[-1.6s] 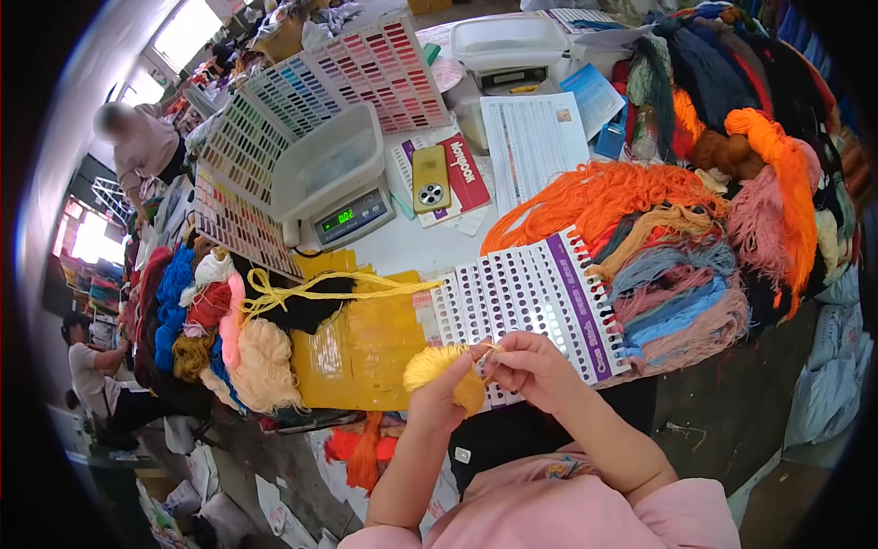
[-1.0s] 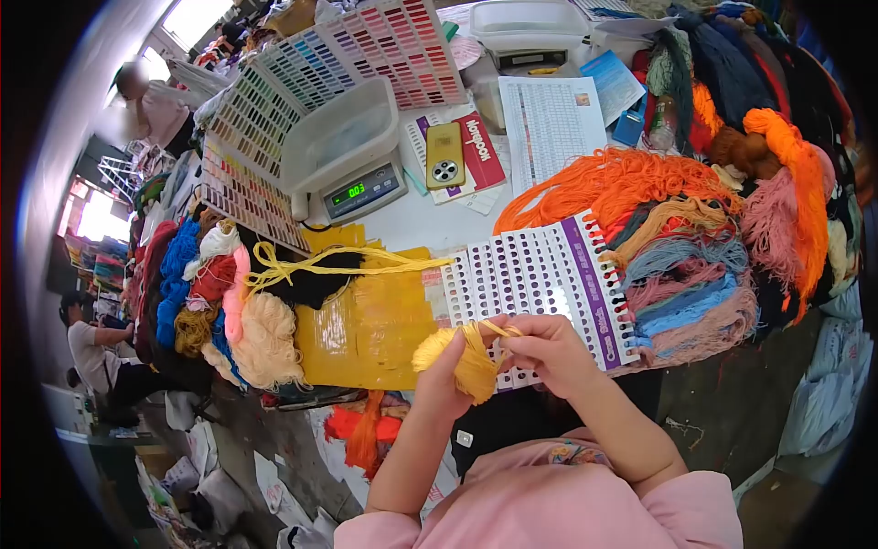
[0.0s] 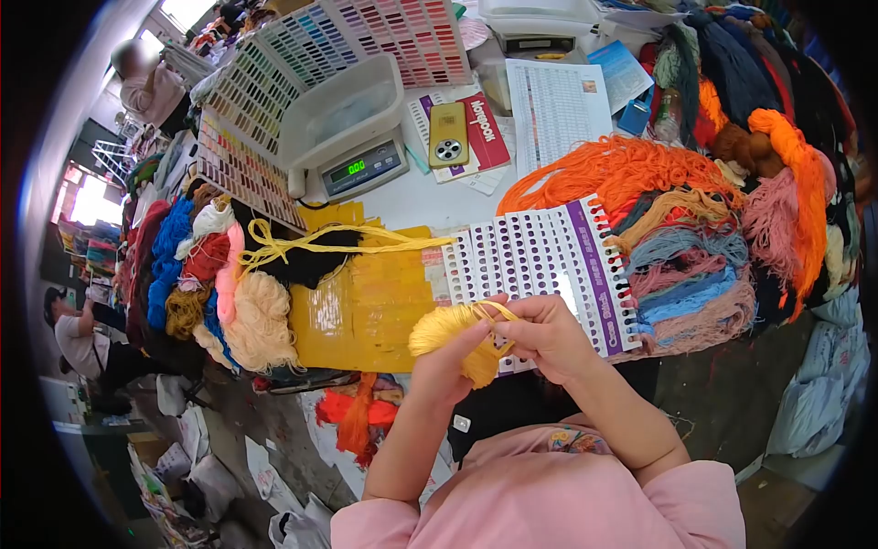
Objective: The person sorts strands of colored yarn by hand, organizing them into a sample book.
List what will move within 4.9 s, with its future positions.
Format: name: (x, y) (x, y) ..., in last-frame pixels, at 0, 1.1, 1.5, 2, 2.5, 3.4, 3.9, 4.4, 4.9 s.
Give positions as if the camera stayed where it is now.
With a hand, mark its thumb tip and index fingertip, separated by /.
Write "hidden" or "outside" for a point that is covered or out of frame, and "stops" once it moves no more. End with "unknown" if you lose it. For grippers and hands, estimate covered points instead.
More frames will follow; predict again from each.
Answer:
yellow yarn skein: (453, 335) (451, 335) (385, 358) (373, 333) (428, 262) (430, 280) (372, 307) (360, 325) (445, 336)
small bunch of yellow yarn strands: hidden (493, 308) (550, 302) (643, 158) (580, 186) (588, 188) (447, 242) (365, 230) hidden
left hand: (477, 319)/(495, 301) (460, 311)/(486, 297) (304, 342)/(302, 355) (362, 279)/(376, 270) (464, 238)/(467, 243) (438, 231)/(447, 228) (346, 243)/(346, 255) (351, 292)/(371, 288) (428, 306)/(471, 297)
right hand: (501, 326)/(489, 321) (502, 320)/(491, 321) (633, 240)/(639, 241) (556, 189)/(555, 191) (481, 244)/(483, 227) (488, 241)/(485, 226) (475, 248)/(481, 223) (476, 254)/(481, 231) (485, 324)/(476, 327)

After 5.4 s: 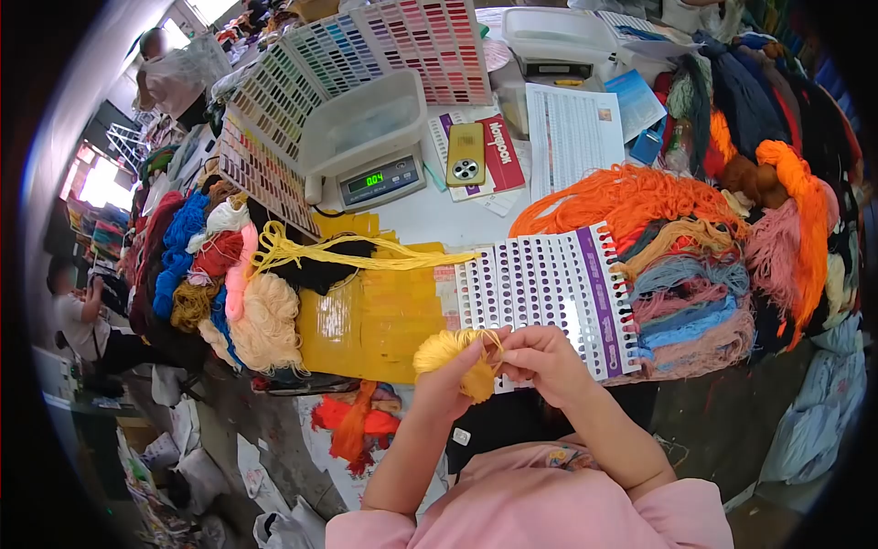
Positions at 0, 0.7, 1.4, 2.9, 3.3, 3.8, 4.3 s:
yellow yarn skein: (456, 357) (467, 362) (462, 356) (468, 353) (403, 373) (373, 348) (452, 276)
small bunch of yellow yarn strands: hidden hidden hidden hidden (579, 321) (681, 201) (617, 208)
left hand: (475, 342)/(499, 331) (464, 335)/(497, 326) (481, 344)/(491, 330) (491, 334)/(507, 326) (320, 350)/(317, 359) (371, 299)/(372, 297) (492, 256)/(493, 261)
right hand: (508, 357)/(500, 358) (512, 347)/(505, 344) (511, 352)/(501, 354) (504, 355)/(493, 346) (672, 260)/(673, 277) (610, 213)/(610, 211) (509, 260)/(512, 243)

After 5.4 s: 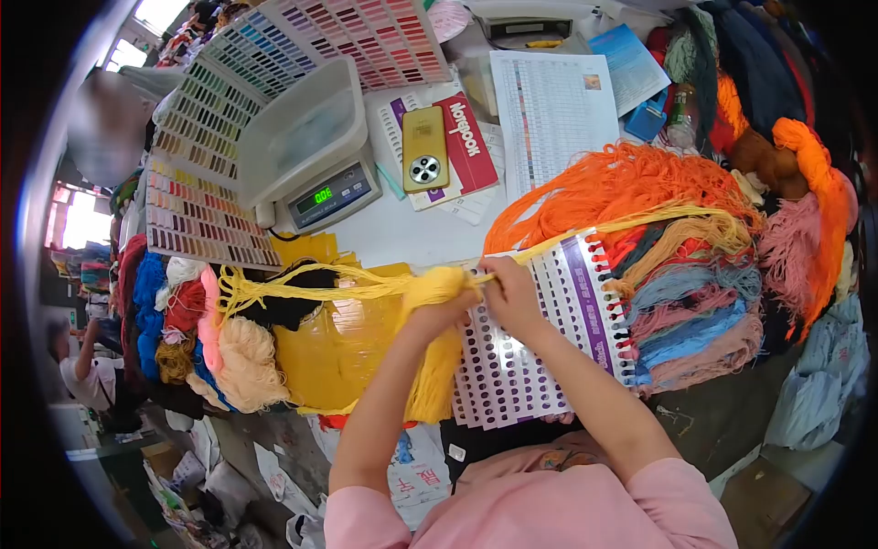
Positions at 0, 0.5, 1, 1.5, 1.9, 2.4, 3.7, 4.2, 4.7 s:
yellow yarn skein: (436, 323) (296, 372) (411, 418) (419, 443) (422, 447) (439, 455) (443, 457) (429, 440) (363, 438)
small bunch of yellow yarn strands: (620, 224) (337, 285) hidden hidden hidden hidden hidden hidden hidden
small bunch of yellow yarn strands: hidden hidden hidden hidden hidden hidden hidden (476, 427) (728, 285)
white and purple thread organizer cards: (543, 334) (533, 333) (525, 357) stops
left hand: (470, 290)/(471, 284) (213, 297)/(218, 290) (397, 388)/(447, 371) (438, 428)/(468, 407) (435, 430)/(471, 412) (429, 428)/(471, 408) (449, 443)/(482, 409) (420, 414)/(437, 407) (262, 434)/(256, 427)
right hand: (485, 284)/(485, 266) (471, 297)/(476, 273) (455, 396)/(451, 396) (479, 436)/(468, 439) (481, 441)/(465, 443) (485, 436)/(475, 440) (477, 443)/(464, 437) (500, 436)/(493, 436) (833, 212)/(829, 207)

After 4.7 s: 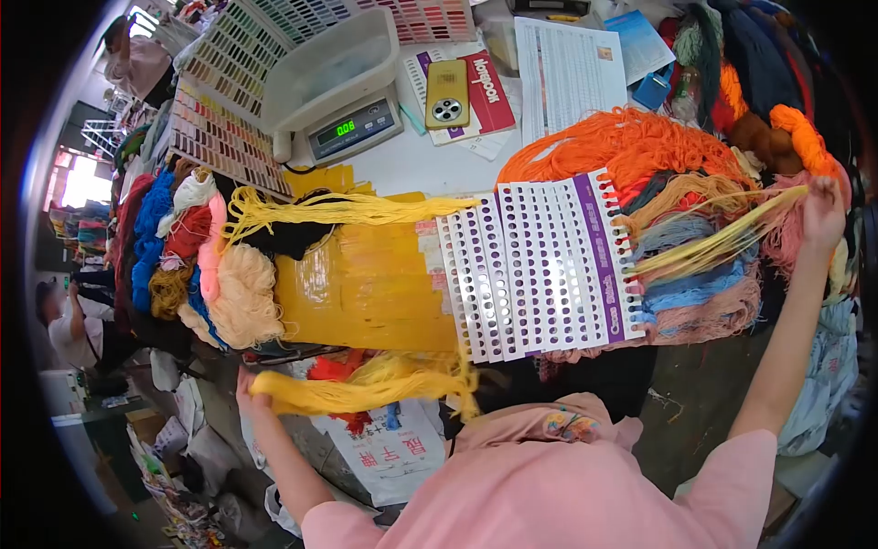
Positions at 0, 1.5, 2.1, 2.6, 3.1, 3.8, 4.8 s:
yellow yarn skein: (354, 388) (450, 248) (377, 277) (322, 289) (325, 309) (449, 339) (461, 340)
small bunch of yellow yarn strands: (727, 236) (633, 167) (439, 203) (375, 200) hidden hidden hidden
left hand: (249, 379)/(244, 370) (474, 192)/(478, 200) (343, 201)/(344, 213) (258, 200)/(265, 202) (302, 261)/(328, 248) (482, 322)/(506, 306) (492, 329)/(513, 308)
right hand: (823, 172)/(818, 167) (514, 213)/(516, 192) (505, 215)/(513, 190) (502, 218)/(509, 193) (500, 221)/(510, 199) (515, 324)/(500, 326) (531, 335)/(521, 339)

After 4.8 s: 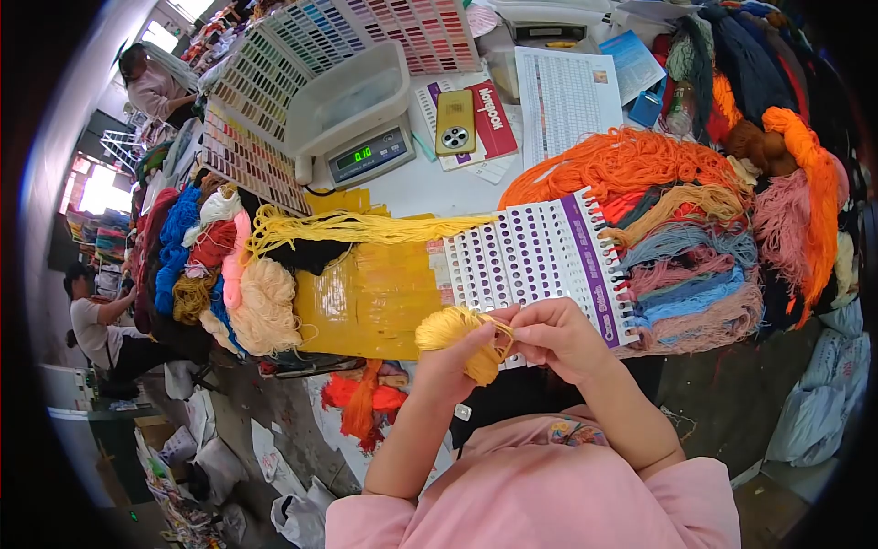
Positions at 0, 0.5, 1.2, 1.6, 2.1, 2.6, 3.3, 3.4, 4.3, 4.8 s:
yellow yarn skein: (458, 336) (461, 336) (476, 347) (472, 341) (481, 345) (469, 336) (373, 383) (381, 346) (473, 238) (467, 255)
small bunch of yellow yarn strands: hidden hidden hidden hidden hidden (514, 310) (701, 230) (754, 199) (642, 174) (635, 183)
left hand: (486, 326)/(506, 309) (488, 319)/(507, 309) (470, 310)/(522, 314) (478, 317)/(514, 314) (474, 313)/(519, 308) (497, 320)/(510, 302) (271, 346)/(273, 330) (322, 286)/(327, 288) (516, 213)/(516, 214) (484, 204)/(489, 205)
right hand: (521, 332)/(512, 336) (504, 333)/(500, 336) (517, 343)/(502, 331) (533, 335)/(518, 333) (517, 335)/(504, 328) (530, 325)/(519, 323) (813, 156)/(809, 156) (709, 140)/(702, 139) (525, 232)/(527, 208) (532, 224)/(531, 210)

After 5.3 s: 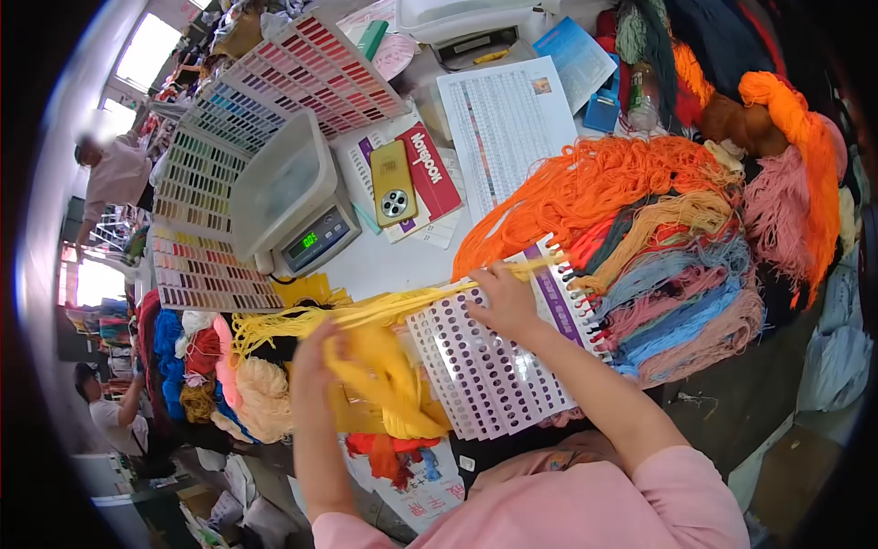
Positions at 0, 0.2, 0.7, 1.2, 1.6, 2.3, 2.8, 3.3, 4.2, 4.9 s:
yellow yarn skein: (373, 368) (305, 400) (405, 422) (411, 446) (419, 448) (428, 453) (416, 451) (420, 448) (424, 440) (391, 424)
small bunch of yellow yarn strands: (432, 294) (344, 317) hidden hidden hidden hidden hidden hidden hidden hidden
small bunch of yellow yarn strands: hidden hidden hidden hidden hidden hidden hidden hidden (460, 420) (527, 398)
white and purple thread organizer cards: (505, 343) (505, 345) (491, 366) stops
left hand: (330, 318)/(339, 320) (228, 332)/(235, 332) (394, 398)/(434, 379) (424, 428)/(454, 403) (426, 428)/(459, 403) (426, 431)/(460, 406) (436, 436)/(450, 409) (428, 428)/(440, 407) (426, 422)/(450, 407) (307, 425)/(305, 434)
right hand: (473, 306)/(477, 278) (472, 306)/(475, 281) (447, 404)/(445, 404) (457, 431)/(443, 427) (456, 438)/(447, 433) (450, 444)/(445, 441) (458, 444)/(447, 441) (459, 437)/(448, 435) (460, 441)/(448, 429) (631, 320)/(639, 341)

